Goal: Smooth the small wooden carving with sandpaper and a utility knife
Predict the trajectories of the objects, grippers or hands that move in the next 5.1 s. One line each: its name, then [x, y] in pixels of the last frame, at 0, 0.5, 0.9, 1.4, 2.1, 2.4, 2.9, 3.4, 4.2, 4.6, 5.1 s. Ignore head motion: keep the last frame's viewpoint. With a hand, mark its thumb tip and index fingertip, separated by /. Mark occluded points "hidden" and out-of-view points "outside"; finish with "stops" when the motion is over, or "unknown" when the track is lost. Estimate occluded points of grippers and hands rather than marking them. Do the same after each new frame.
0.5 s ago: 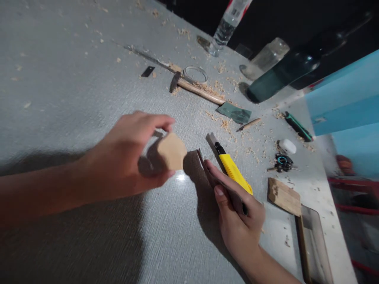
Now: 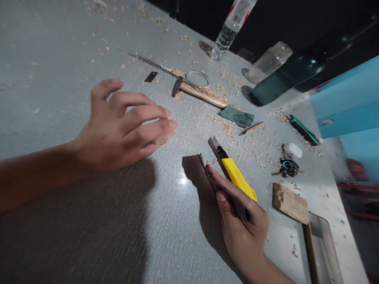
small wooden carving: [165, 136] [165, 138] [164, 144] [163, 145] [167, 153] [169, 154] [170, 156] [171, 164] [171, 165] [176, 171] [188, 194]
sandpaper strip, brown with green backing: [213, 181] [214, 182] [214, 182] [216, 185] [217, 184] [216, 184] [215, 184] [215, 184] [211, 182] [209, 168] [202, 170]
left hand: [157, 139]/[171, 124] [162, 144]/[168, 114] [162, 153]/[164, 128] [161, 154]/[153, 138] [162, 163]/[149, 154] [161, 164]/[159, 153] [158, 158]/[174, 152] [156, 165]/[177, 161] [172, 187]/[167, 154] [175, 173]/[179, 165] [178, 188]/[176, 193]
right hand: [217, 194]/[216, 177] [217, 193]/[216, 177] [217, 193]/[216, 177] [216, 193]/[214, 176] [216, 192]/[214, 176] [216, 192]/[213, 175] [216, 192]/[212, 175] [216, 193]/[212, 175] [214, 192]/[210, 175] [213, 196]/[210, 174] [205, 210]/[202, 183]

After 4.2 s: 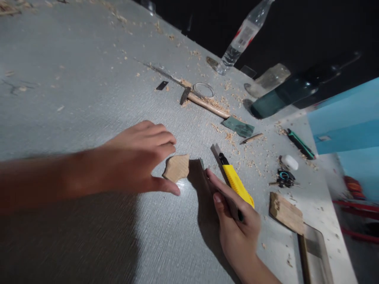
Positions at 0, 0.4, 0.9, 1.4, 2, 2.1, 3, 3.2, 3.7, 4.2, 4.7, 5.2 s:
small wooden carving: [176, 168] [181, 173] [191, 195] [180, 185] [173, 180] [172, 180] [180, 181] [173, 183] [179, 182] [172, 186] [178, 184] [170, 186]
sandpaper strip, brown with green backing: [213, 186] [212, 172] [206, 174] [205, 174] [194, 182] [194, 184] [199, 174] [194, 176] [200, 172] [194, 176] [199, 173] [191, 180]
left hand: [176, 188]/[173, 157] [180, 175]/[184, 168] [182, 188]/[180, 194] [175, 183]/[172, 186] [165, 177]/[166, 181] [165, 178]/[165, 180] [171, 180]/[164, 184] [166, 179]/[164, 184] [171, 183]/[164, 184] [169, 184]/[161, 186] [171, 184]/[161, 186] [167, 184]/[161, 187]
right hand: [214, 196]/[212, 179] [213, 199]/[214, 178] [206, 212]/[207, 184] [206, 215]/[195, 187] [203, 224]/[192, 196] [201, 223]/[192, 193] [208, 208]/[200, 182] [204, 219]/[191, 193] [207, 215]/[198, 188] [204, 220]/[194, 192] [207, 218]/[197, 191] [199, 225]/[184, 198]

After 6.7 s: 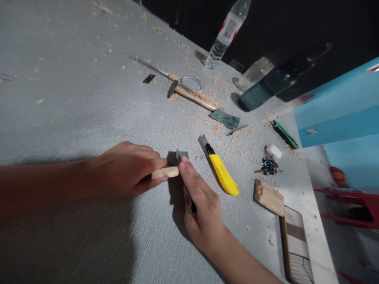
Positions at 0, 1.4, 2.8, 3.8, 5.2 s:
right hand: [190, 199]/[181, 167] [191, 204]/[177, 173] [192, 203]/[178, 174] [188, 203]/[170, 172] [190, 201]/[178, 171]

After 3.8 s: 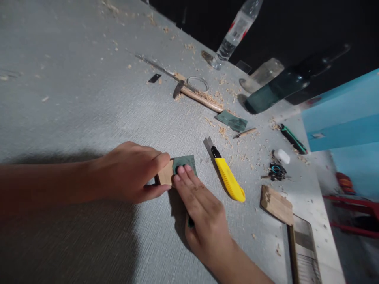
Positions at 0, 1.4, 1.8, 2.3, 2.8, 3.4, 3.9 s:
small wooden carving: [166, 174] [169, 170] [174, 164] [176, 164] [170, 170] [171, 168] [167, 172]
sandpaper strip, brown with green backing: [184, 166] [189, 165] [191, 166] [180, 175] [189, 165] [195, 163] [188, 167]
left hand: [164, 179]/[155, 173] [170, 176]/[154, 172] [166, 169]/[150, 173] [165, 171]/[151, 175] [169, 175]/[154, 171] [166, 171]/[151, 174] [170, 171]/[155, 176]
right hand: [192, 209]/[175, 176] [195, 207]/[184, 176] [192, 210]/[179, 182] [189, 213]/[174, 187] [198, 202]/[189, 176] [202, 202]/[198, 175] [194, 211]/[184, 182]

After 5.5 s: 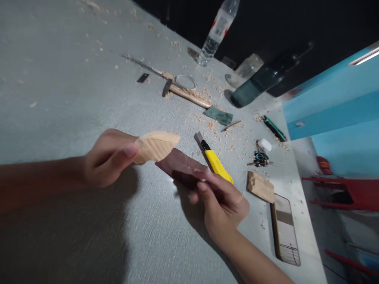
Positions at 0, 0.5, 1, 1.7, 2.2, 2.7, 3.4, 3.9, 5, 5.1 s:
small wooden carving: [155, 146] [164, 148] [172, 148] [172, 152] [162, 148] [206, 136] [179, 157] [180, 157] [182, 163] [173, 173]
sandpaper strip, brown with green backing: [182, 168] [183, 170] [176, 164] [184, 169] [177, 169] [173, 162] [165, 158] [166, 157] [169, 156] [174, 153]
left hand: [135, 145]/[121, 164] [145, 151]/[137, 167] [158, 152]/[152, 164] [159, 156]/[151, 165] [140, 160]/[148, 169] [156, 178]/[162, 167] [163, 203]/[165, 171] [155, 163]/[155, 165] [158, 162]/[156, 162] [159, 162]/[156, 162]
right hand: [203, 182]/[211, 173] [204, 187]/[196, 174] [199, 178]/[183, 161] [201, 185]/[201, 150] [188, 185]/[192, 159] [201, 145]/[199, 146] [174, 158]/[174, 144] [175, 160]/[170, 145] [174, 162]/[169, 153] [170, 164]/[167, 155]

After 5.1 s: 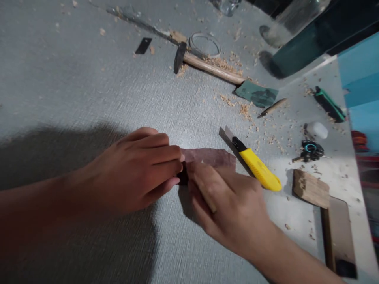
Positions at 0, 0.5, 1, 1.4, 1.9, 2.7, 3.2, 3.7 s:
small wooden carving: [204, 192] [218, 166] [221, 165] [226, 164] [219, 166] [212, 172] [210, 181] [208, 183]
sandpaper strip, brown with green backing: [201, 160] [196, 163] [197, 164] [200, 165] [197, 165] [193, 163] [202, 155] [203, 155]
right hand: [198, 177]/[191, 163] [208, 163]/[203, 154] [215, 161]/[209, 153] [221, 161]/[217, 153] [217, 162]/[211, 155] [208, 162]/[200, 154] [199, 175]/[192, 163] [196, 177]/[190, 164]

